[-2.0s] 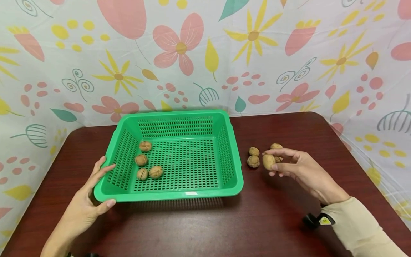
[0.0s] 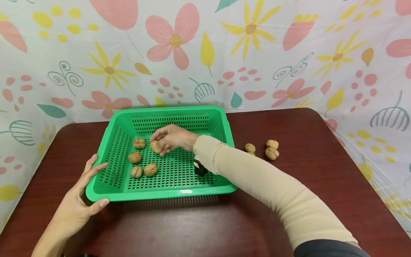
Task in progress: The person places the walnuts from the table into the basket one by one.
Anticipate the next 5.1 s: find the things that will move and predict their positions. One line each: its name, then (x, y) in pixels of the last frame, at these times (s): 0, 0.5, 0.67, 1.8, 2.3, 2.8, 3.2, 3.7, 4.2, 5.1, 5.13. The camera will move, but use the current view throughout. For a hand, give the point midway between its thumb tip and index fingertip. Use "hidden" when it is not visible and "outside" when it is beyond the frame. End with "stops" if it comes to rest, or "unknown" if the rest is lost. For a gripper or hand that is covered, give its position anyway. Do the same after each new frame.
walnut: (156, 146) (152, 153) stops
walnut: (272, 144) (272, 144) (272, 144) (272, 144) (272, 144) (272, 144) (272, 144) (271, 143) (268, 138) (213, 121) (209, 121)
right hand: (159, 143) (155, 150) (154, 150) (198, 116) (264, 125) (281, 137) (280, 141) (276, 143) (274, 137) (216, 120) (213, 120)

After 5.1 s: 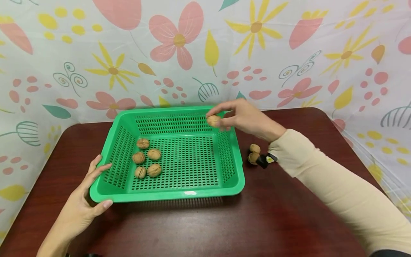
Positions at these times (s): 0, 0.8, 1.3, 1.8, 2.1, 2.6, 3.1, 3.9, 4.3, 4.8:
walnut: (214, 121) (160, 130) (160, 139) (158, 141) stops
right hand: (217, 121) (165, 129) (164, 137) (162, 138) (162, 136) (159, 126) (186, 114) (273, 136) (285, 147) (283, 151)

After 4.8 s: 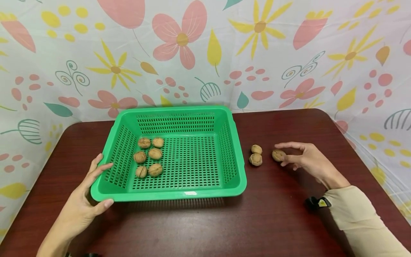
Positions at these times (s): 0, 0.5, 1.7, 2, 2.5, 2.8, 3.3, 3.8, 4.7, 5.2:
walnut: (279, 155) (278, 156) (237, 131) (206, 128) (173, 134) (165, 139) (168, 155) (171, 165) stops
right hand: (285, 152) (283, 153) (242, 129) (212, 126) (177, 132) (169, 136) (170, 153) (174, 163) (178, 139) (229, 126)

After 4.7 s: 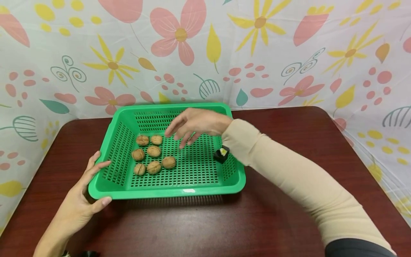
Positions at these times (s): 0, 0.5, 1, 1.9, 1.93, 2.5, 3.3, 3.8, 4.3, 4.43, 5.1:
walnut: (255, 157) (255, 157) (255, 157) (255, 157) (255, 157) (253, 163) (256, 155) (246, 128) (199, 119) (188, 120) (167, 135)
right hand: (177, 137) (229, 124) (257, 137) (262, 156) (262, 156) (262, 162) (264, 153) (254, 126) (205, 115) (194, 116) (171, 132)

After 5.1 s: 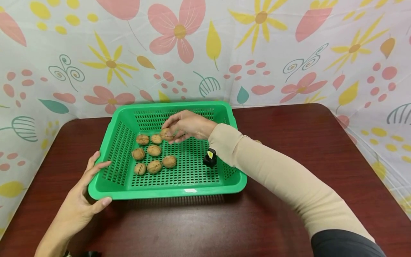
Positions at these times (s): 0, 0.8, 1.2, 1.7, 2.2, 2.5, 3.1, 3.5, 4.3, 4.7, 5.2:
walnut: (167, 134) (170, 150) stops
walnut: (258, 141) (258, 141) (258, 141) (258, 141) (258, 141) (258, 141) (258, 141) (256, 144) (258, 139) (255, 129) (232, 119)
right hand: (171, 131) (174, 146) (174, 139) (191, 124) (238, 122) (263, 128) (266, 138) (262, 141) (263, 137) (260, 128) (235, 118)

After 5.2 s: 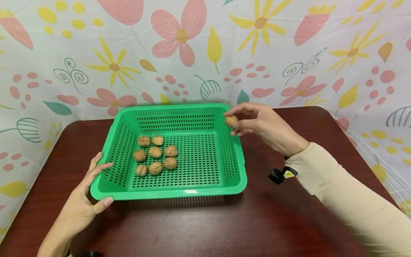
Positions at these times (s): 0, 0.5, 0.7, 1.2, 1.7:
walnut: (232, 121) (190, 116) (179, 120) (169, 127) (173, 135)
right hand: (235, 120) (194, 114) (183, 116) (173, 126) (176, 134)

